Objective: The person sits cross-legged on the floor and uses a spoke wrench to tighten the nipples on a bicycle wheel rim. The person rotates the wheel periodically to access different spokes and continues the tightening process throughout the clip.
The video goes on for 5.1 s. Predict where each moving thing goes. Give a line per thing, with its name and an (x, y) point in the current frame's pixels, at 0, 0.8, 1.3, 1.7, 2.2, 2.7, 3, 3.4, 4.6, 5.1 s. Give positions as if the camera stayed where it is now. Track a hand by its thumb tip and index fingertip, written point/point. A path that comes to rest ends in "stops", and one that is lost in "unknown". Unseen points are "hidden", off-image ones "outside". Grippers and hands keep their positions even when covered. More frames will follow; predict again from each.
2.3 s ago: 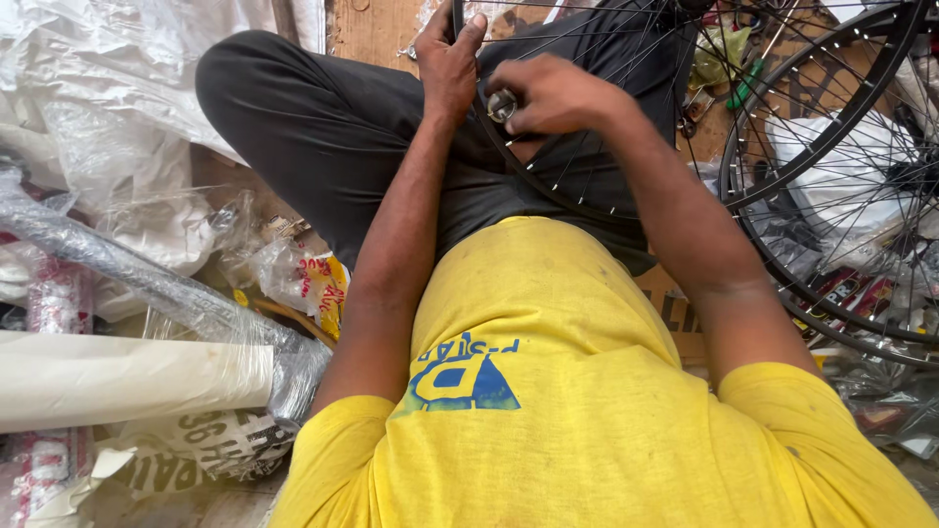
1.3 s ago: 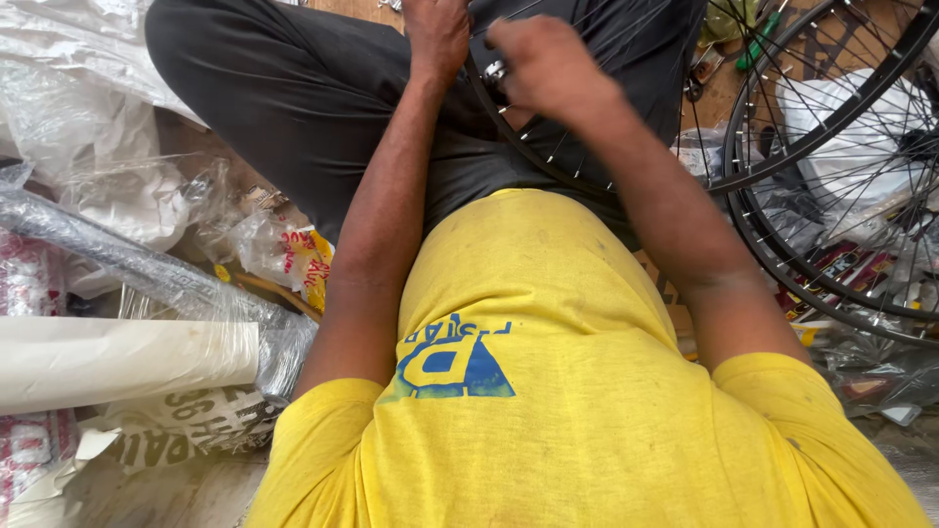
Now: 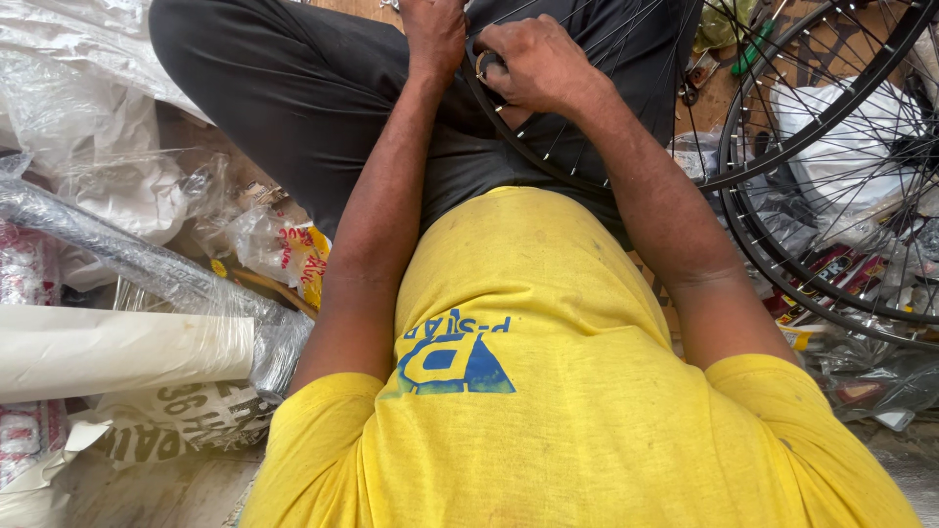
black spoked bicycle wheel: (697, 22) outside outside outside outside (681, 11) (683, 30) outside outside outside
round metal spoke wrench: (489, 66) (485, 88) (478, 66) (482, 73) (483, 80) (484, 55) (492, 60) (487, 63) (484, 40) (469, 62)
left hand: outside/(464, 6) outside outside outside outside outside/(455, 8) outside/(454, 11) outside outside outside
right hand: (490, 64)/(488, 51) (492, 109)/(493, 87) (484, 74)/(476, 62) (491, 77)/(485, 56) (496, 79)/(492, 60) (492, 81)/(499, 62) (495, 70)/(504, 57) (484, 75)/(494, 50) (482, 64)/(485, 46) (472, 70)/(467, 46)

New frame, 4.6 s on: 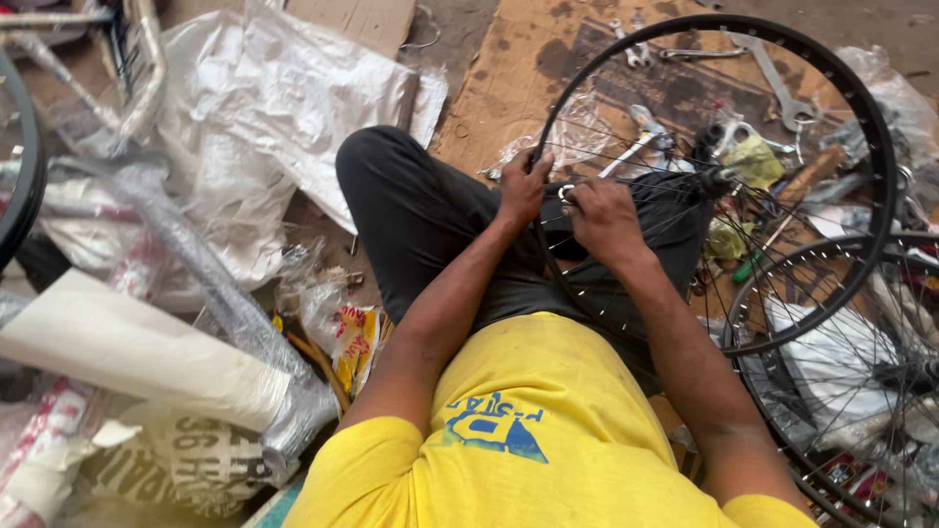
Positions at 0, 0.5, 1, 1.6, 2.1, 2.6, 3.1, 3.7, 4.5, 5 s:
black spoked bicycle wheel: (713, 182) (711, 175) (703, 176) (721, 175) (734, 174) (726, 185) (722, 204) (726, 205) (726, 213) (724, 213)
round metal spoke wrench: (568, 195) (551, 207) (553, 200) (560, 211) (555, 208) (557, 211) (563, 210) (565, 206) (567, 225) (598, 192)
left hand: (552, 153)/(551, 160) (546, 153)/(544, 164) (556, 156)/(546, 151) (556, 158)/(550, 151) (541, 155)/(546, 174) (533, 155)/(543, 179) (535, 156)/(547, 178) (538, 155)/(548, 176) (549, 155)/(546, 175) (540, 151)/(545, 173)
right hand: (563, 211)/(568, 199) (553, 213)/(552, 197) (556, 217)/(556, 190) (562, 220)/(564, 195) (566, 215)/(567, 204) (563, 220)/(566, 203) (561, 208)/(563, 194) (566, 206)/(565, 191) (569, 241)/(575, 228) (597, 211)/(604, 206)

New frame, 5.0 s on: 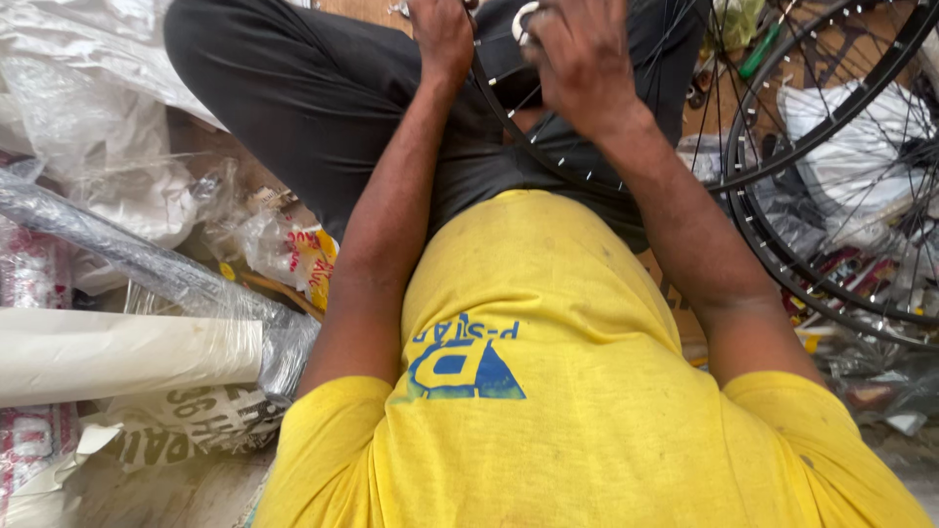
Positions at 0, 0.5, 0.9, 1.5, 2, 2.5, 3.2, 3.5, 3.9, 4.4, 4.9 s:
round metal spoke wrench: (527, 23) (500, 78) (503, 76) (501, 78) (500, 77) (491, 83) (498, 52) (492, 58) (494, 70) stops
left hand: outside/(465, 10) outside outside/(469, 4) outside/(469, 9) outside/(461, 13) outside/(464, 5) outside outside outside/(462, 12) stops
right hand: (531, 51)/(537, 43) (509, 88)/(504, 66) (514, 95)/(513, 68) (518, 79)/(508, 59) (508, 91)/(499, 58) (511, 85)/(502, 66) (502, 51)/(497, 33) (505, 63)/(493, 42) (506, 67)/(496, 43) (503, 73)/(496, 54) (504, 89)/(499, 58)

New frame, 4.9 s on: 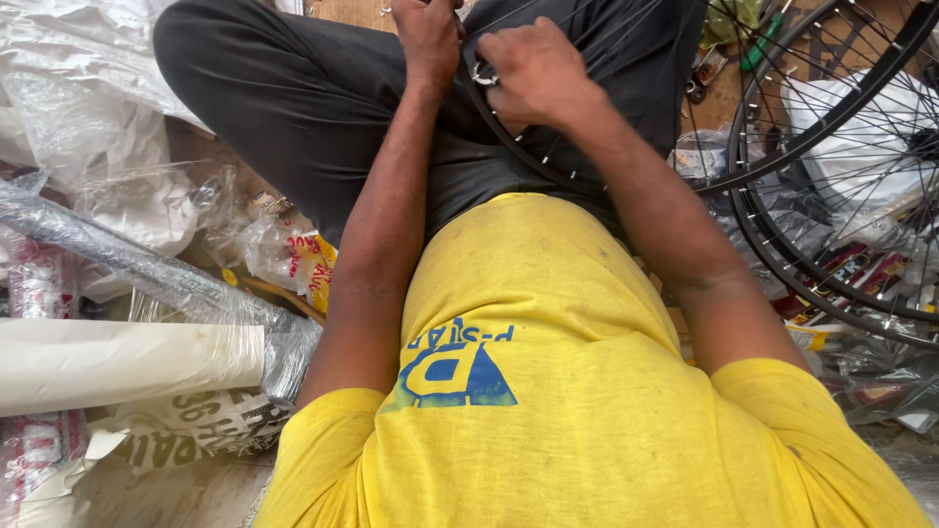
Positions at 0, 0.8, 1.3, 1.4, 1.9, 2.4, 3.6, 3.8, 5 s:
round metal spoke wrench: (486, 72) (496, 76) (497, 71) (490, 66) (495, 77) (499, 77) (490, 81) (506, 79) (495, 78)
right hand: (500, 86)/(494, 55) (507, 96)/(500, 70) (512, 52)/(506, 53) (498, 63)/(494, 57) (504, 90)/(499, 57) (509, 85)/(507, 60) (510, 79)/(503, 60) (518, 101)/(518, 69) (490, 76)/(490, 61)

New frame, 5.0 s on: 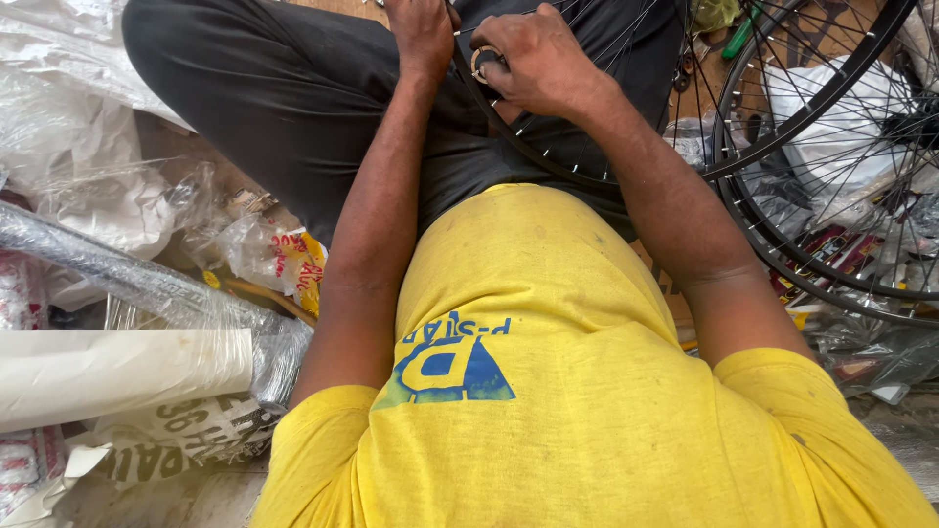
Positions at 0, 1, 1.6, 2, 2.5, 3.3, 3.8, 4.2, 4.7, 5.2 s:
black spoked bicycle wheel: (682, 15) outside outside outside outside outside outside outside outside outside
round metal spoke wrench: (486, 65) (486, 69) (486, 78) (491, 77) (476, 75) (479, 80) (473, 80) (477, 81) (483, 73) (487, 72)
left hand: outside/(450, 14) outside outside outside outside outside outside outside stops
right hand: (481, 63)/(481, 47) (490, 73)/(485, 55) (493, 96)/(487, 70) (494, 66)/(489, 51) (483, 81)/(488, 58) (482, 90)/(480, 56) (485, 86)/(486, 62) (491, 86)/(488, 65) (492, 92)/(489, 59) (496, 92)/(484, 43)

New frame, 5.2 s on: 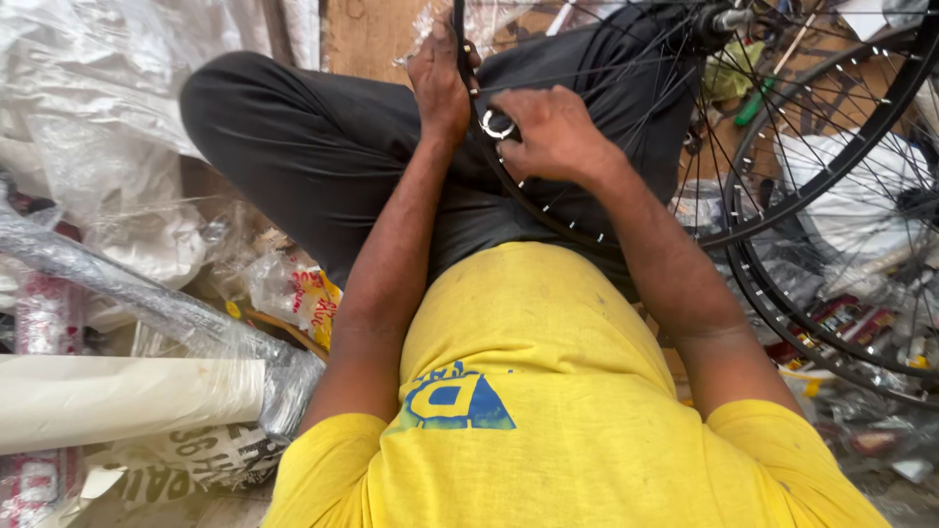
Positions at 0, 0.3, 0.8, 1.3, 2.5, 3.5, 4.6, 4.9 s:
black spoked bicycle wheel: (707, 29) (691, 40) (695, 28) (687, 23) (686, 32) (697, 23) (689, 34) (689, 32)
left hand: (437, 31)/(464, 23) (436, 35)/(467, 52) (441, 34)/(471, 57) (468, 28)/(468, 24) (475, 40)/(470, 26) (468, 29)/(470, 19) (443, 22)/(471, 37) (441, 26)/(469, 39)
right hand: (506, 141)/(495, 98) (498, 127)/(494, 100) (495, 124)/(495, 102) (505, 155)/(505, 140) (505, 138)/(504, 124) (503, 150)/(500, 126) (502, 148)/(504, 122) (508, 132)/(515, 116)

